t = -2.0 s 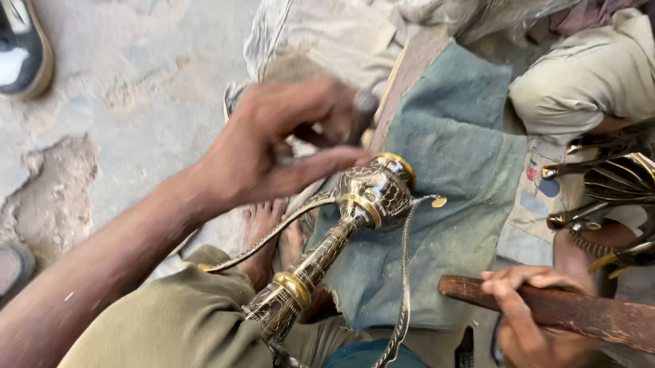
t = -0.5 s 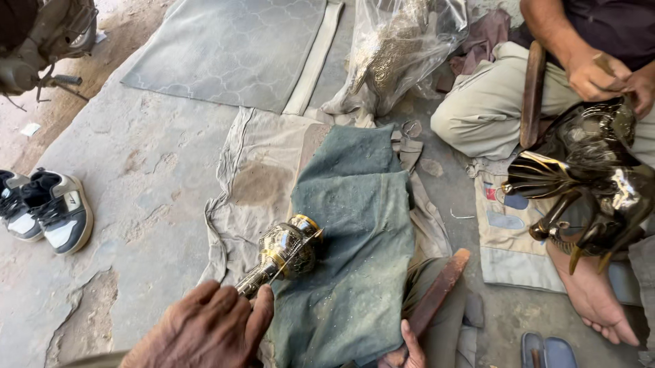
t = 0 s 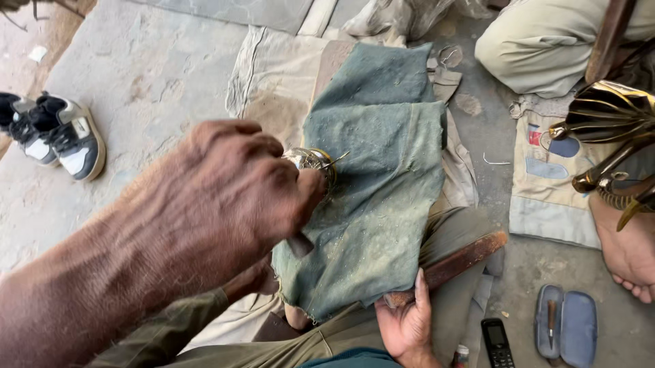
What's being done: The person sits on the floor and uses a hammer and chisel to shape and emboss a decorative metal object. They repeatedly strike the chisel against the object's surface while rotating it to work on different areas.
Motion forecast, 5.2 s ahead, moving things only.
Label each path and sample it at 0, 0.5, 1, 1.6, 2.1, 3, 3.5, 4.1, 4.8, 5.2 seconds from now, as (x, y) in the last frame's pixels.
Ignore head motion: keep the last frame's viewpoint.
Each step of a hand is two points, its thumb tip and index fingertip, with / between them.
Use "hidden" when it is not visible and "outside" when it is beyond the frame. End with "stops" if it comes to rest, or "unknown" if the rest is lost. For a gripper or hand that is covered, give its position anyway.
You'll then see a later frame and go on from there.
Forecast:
engraved metal vase with handles: (312, 169) (308, 169) (333, 133) (317, 174) (307, 202) (328, 173) (336, 168) (273, 179) (395, 252) (402, 263)
small metal chisel: (298, 243) (295, 258) (335, 214) (384, 141) (407, 122) (455, 81) (489, 66) (324, 119) hidden hidden
wooden mallet stick: (448, 268) (438, 272) (451, 246) (480, 255) outside (509, 167) (499, 204) (584, 296) (536, 262) (531, 256)
blue-green cloth: (368, 179) (362, 187) (393, 152) (397, 141) (397, 141) (409, 173) (421, 174) (375, 123) stops
left hand: (269, 202)/(259, 202) (284, 219)/(267, 211) (316, 182)/(311, 169) (384, 128)/(361, 116) (426, 99)/(422, 81) (421, 77)/(423, 46) (437, 68)/(425, 55) (316, 124)/(352, 114) (350, 303)/(346, 293) (363, 318)/(364, 305)
right hand: (422, 274)/(400, 257) (418, 248)/(388, 228) (440, 222)/(402, 217) (433, 246)/(425, 232) (641, 350)/outside (447, 213)/(461, 217) (449, 241)/(461, 245) (492, 280)/(508, 282) (467, 228)/(481, 231) (468, 226)/(482, 228)

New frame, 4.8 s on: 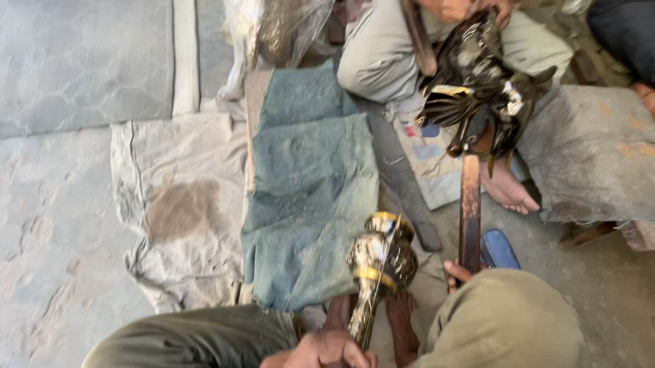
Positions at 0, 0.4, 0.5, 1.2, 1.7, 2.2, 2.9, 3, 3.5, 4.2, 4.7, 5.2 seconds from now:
engraved metal vase with handles: (377, 276) (384, 280) (391, 279) (387, 296) (372, 288) (377, 298) (371, 313) stops
small metal chisel: hidden hidden hidden hidden (311, 255) (426, 223) (435, 257) (436, 258) (446, 268) (445, 272) (443, 267) (443, 267)
wooden mallet stick: (470, 220) (464, 216) (456, 208) (440, 208) (449, 199) (573, 258) (562, 280) (571, 281) (587, 294) (578, 292) (597, 297) (612, 324)
left hand: (363, 347)/(353, 339) (379, 352)/(371, 338) (387, 354)/(387, 343) (374, 338)/(373, 319) (308, 276)/(313, 251) (410, 254)/(423, 233) (416, 285)/(450, 241) (412, 285)/(448, 241) (426, 294)/(463, 261) (426, 296)/(464, 264) (423, 294)/(466, 259) (418, 293)/(449, 262)
right hand: (411, 219)/(421, 215) (410, 217)/(420, 212) (410, 219)/(421, 214) (394, 204)/(405, 199) (417, 233)/(427, 227) (525, 291)/(528, 280) (534, 337)/(536, 305) (531, 333)/(535, 298) (543, 327)/(553, 299) (550, 333)/(564, 297) (558, 340)/(564, 315) (557, 330)/(568, 308)

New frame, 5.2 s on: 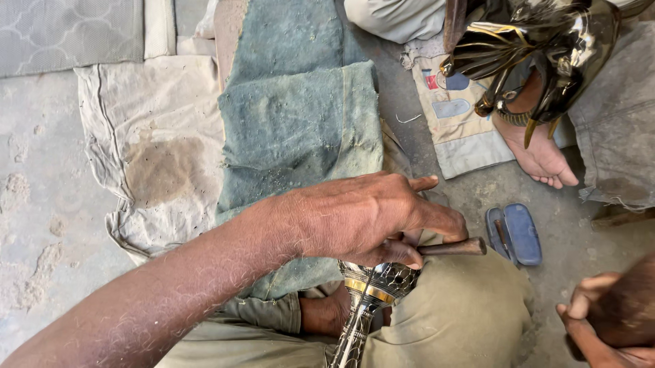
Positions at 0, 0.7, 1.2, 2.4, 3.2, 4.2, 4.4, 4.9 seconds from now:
engraved metal vase with handles: (369, 291) (369, 286) (387, 225) (404, 245) (344, 308) (371, 278) stops
small metal chisel: (448, 248) (438, 249) (375, 245) (521, 350) (383, 239) (437, 230) (438, 231) (430, 237)
wooden mallet stick: (626, 305) (553, 276) (600, 291) (623, 269) (568, 250) (606, 249) (587, 251) (616, 258)
left hand: (416, 275)/(456, 243) (410, 269)/(451, 245) (384, 274)/(370, 234) (478, 360)/(508, 337) (399, 273)/(391, 251) (417, 252)/(458, 218) (415, 253)/(457, 221) (412, 256)/(456, 232)
right hand: (563, 305)/(580, 285) (565, 297)/(583, 271) (548, 285)/(571, 261) (556, 290)/(579, 262) (518, 306)/(523, 275) (566, 305)/(575, 271) (563, 303)/(573, 267) (580, 302)/(589, 277)

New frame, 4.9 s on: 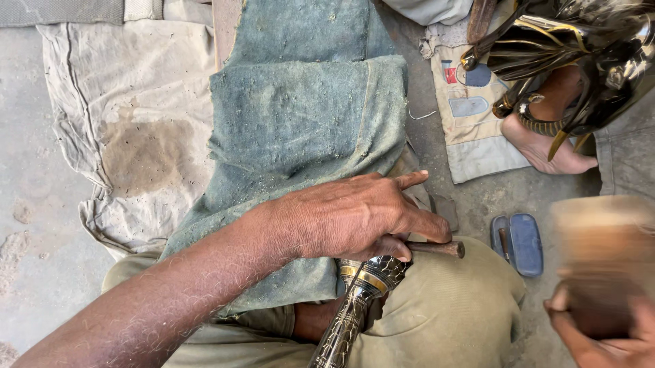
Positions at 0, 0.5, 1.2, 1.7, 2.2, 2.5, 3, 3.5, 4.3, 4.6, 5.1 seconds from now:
engraved metal vase with handles: (364, 286) (364, 285) (363, 285) (365, 285) (362, 284) (362, 283) (364, 284) (363, 286) (348, 297) stops
small metal chisel: (432, 247) (435, 242) (429, 242) (428, 242) (416, 242) (417, 240) (418, 242) (423, 250) (431, 272) (428, 277) (432, 279)
wooden mallet stick: (602, 268) (603, 266) (605, 268) (539, 272) (533, 270) (634, 271) (639, 305) (616, 323) (558, 347) (541, 340) outside
left hand: (411, 266)/(459, 244) (412, 260)/(458, 234) (405, 262)/(451, 238) (406, 261)/(443, 237) (397, 262)/(428, 238) (397, 262)/(424, 236) (392, 265)/(420, 243) (410, 276)/(435, 248) (409, 290)/(453, 265) (403, 290)/(448, 267) (406, 293)/(449, 272)
right hand: (561, 307)/(573, 284) (559, 312)/(571, 283) (563, 307)/(570, 276) (562, 295)/(578, 278) (567, 304)/(587, 268) (564, 302)/(580, 266) (574, 295)/(596, 278) (566, 316)/(589, 304) outside/(570, 344) outside/(579, 355) outside/(573, 367)

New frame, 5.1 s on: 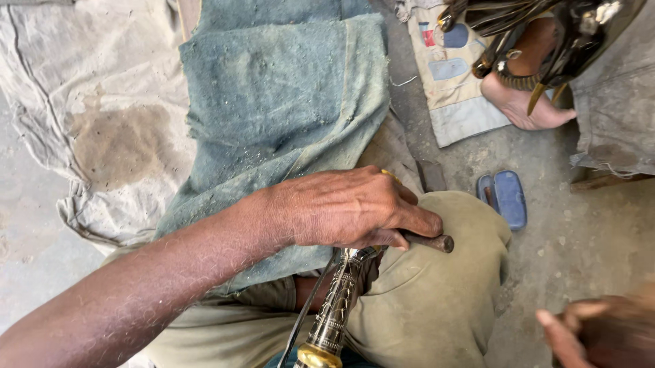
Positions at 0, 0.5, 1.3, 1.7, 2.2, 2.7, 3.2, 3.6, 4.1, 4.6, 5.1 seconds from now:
engraved metal vase with handles: (348, 268) (350, 269) (352, 271) (351, 270) (352, 271) (352, 272) (355, 273) (356, 276) (358, 274) (359, 272) (364, 253)
small metal chisel: (428, 240) (431, 244) (429, 243) (423, 244) (423, 245) (426, 246) (429, 249) (426, 251) (431, 250) (425, 247) (452, 208)
wooden mallet stick: (622, 335) (622, 343) (544, 299) (531, 292) (528, 294) (546, 304) (640, 326) (599, 318) (637, 328) (603, 314) (622, 276)
left hand: (404, 256)/(443, 231) (404, 257)/(445, 233) (405, 256)/(449, 233) (402, 257)/(448, 234) (405, 258)/(452, 234) (396, 261)/(445, 236) (402, 261)/(450, 237) (397, 262)/(443, 239) (405, 262)/(454, 238) (398, 259)/(426, 234) (427, 230)/(469, 195)
right hand: (556, 323)/(560, 308) (548, 325)/(557, 293) (551, 337)/(551, 313) (540, 333)/(548, 307) (552, 327)/(554, 307) (557, 319)/(569, 312) (559, 321)/(582, 314) (562, 341)/(579, 314) (558, 337)/(571, 314) (565, 335)/(577, 315) (557, 306)/(575, 290)

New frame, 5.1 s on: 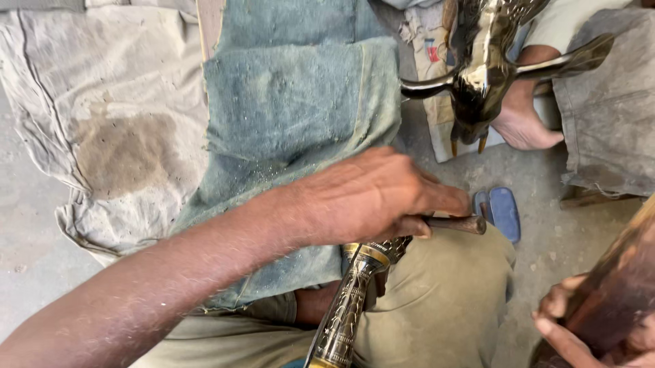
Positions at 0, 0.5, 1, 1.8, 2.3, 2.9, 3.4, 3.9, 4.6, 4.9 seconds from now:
engraved metal vase with handles: (365, 266) (355, 264) (351, 264) (354, 267) (355, 265) (361, 261) (361, 262) (363, 259) stops
small metal chisel: (452, 223) (430, 207) (424, 217) (428, 225) (427, 222) (433, 222) (427, 215) (428, 209) (431, 218) (431, 222)
wooden mallet stick: (609, 291) (529, 229) (540, 237) (577, 259) (506, 251) (572, 251) (521, 245) (594, 245) (528, 245) (601, 253)
left hand: (428, 245)/(469, 211) (411, 234)/(457, 195) (405, 239)/(444, 207) (410, 243)/(457, 217) (403, 239)/(447, 208) (413, 238)/(455, 209) (409, 234)/(447, 205) (409, 234)/(439, 201) (412, 237)/(449, 207) (412, 241)/(446, 212)
right hand: (548, 321)/(565, 305) (513, 282)/(522, 258) (515, 281)/(528, 253) (525, 292)/(533, 255) (530, 284)/(539, 256) (530, 277)/(540, 256) (540, 281)/(553, 255) (543, 276)/(557, 243) (560, 276)/(568, 248) (562, 280)/(577, 255)

